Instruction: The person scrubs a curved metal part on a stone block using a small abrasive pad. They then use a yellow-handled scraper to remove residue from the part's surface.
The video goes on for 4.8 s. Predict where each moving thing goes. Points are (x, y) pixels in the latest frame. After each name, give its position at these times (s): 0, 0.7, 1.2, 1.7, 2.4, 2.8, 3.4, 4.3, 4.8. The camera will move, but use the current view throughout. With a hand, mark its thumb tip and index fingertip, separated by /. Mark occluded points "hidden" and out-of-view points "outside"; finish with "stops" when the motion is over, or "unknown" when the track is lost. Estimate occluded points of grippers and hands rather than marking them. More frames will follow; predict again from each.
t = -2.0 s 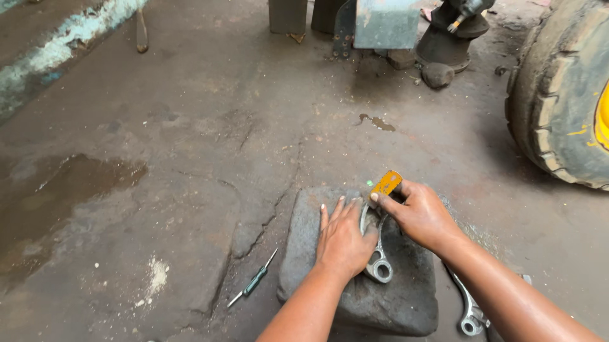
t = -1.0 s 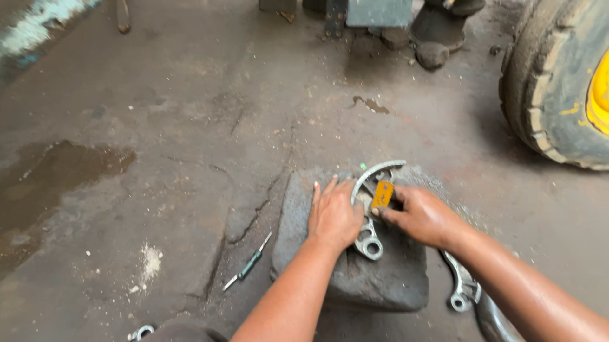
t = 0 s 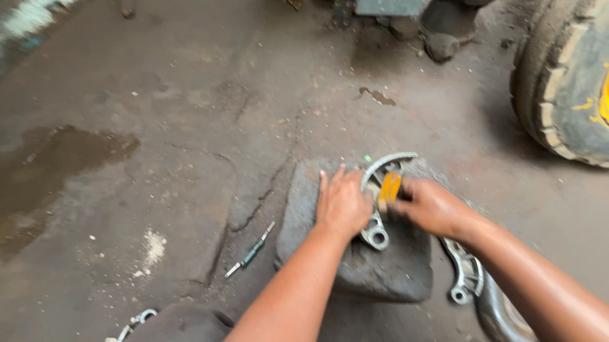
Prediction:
small yellow scrubbing brush: (390, 188) (405, 176) (387, 196) (370, 198) (382, 190) (382, 198) (388, 192) (390, 206) (388, 207)
left hand: (368, 194)/(362, 174) (370, 177)/(366, 179) (365, 176)/(356, 176) (360, 181)/(360, 176) (363, 180)/(363, 175) (361, 179)/(360, 174) (363, 179)/(362, 173) (370, 187)/(360, 176) (365, 182)/(358, 178)
right hand: (381, 205)/(381, 199) (392, 191)/(394, 194) (374, 205)/(392, 219) (363, 207)/(381, 209) (370, 201)/(390, 208) (372, 206)/(390, 217) (377, 203)/(393, 203) (376, 216)/(384, 217) (376, 220)/(387, 220)

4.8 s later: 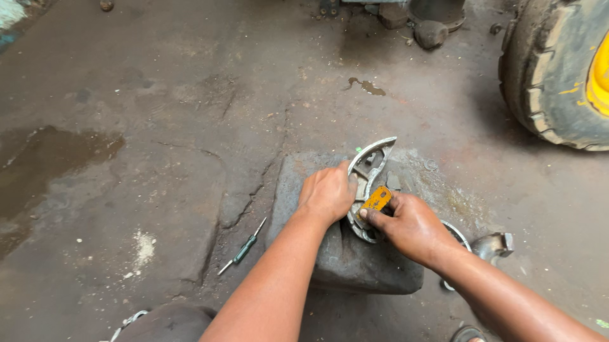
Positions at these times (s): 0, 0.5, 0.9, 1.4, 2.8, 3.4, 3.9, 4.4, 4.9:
small yellow scrubbing brush: (377, 199) (371, 196) (370, 199) (381, 201) (368, 187) (371, 194) (371, 193) (374, 183) (386, 191)

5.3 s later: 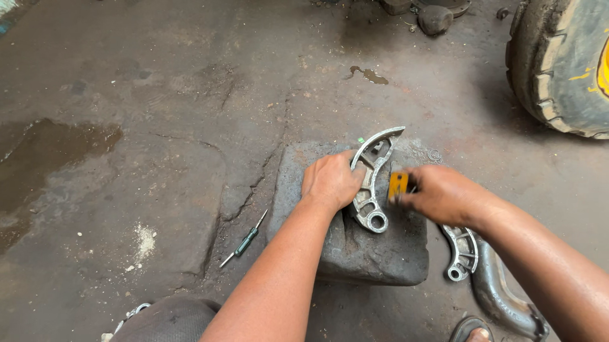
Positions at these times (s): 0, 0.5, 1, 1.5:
small yellow scrubbing brush: (398, 185) (381, 179) (372, 197) (370, 198)
right hand: (389, 200)/(397, 197) (374, 199)/(386, 196) (382, 206)/(369, 185) (381, 206)/(372, 194)

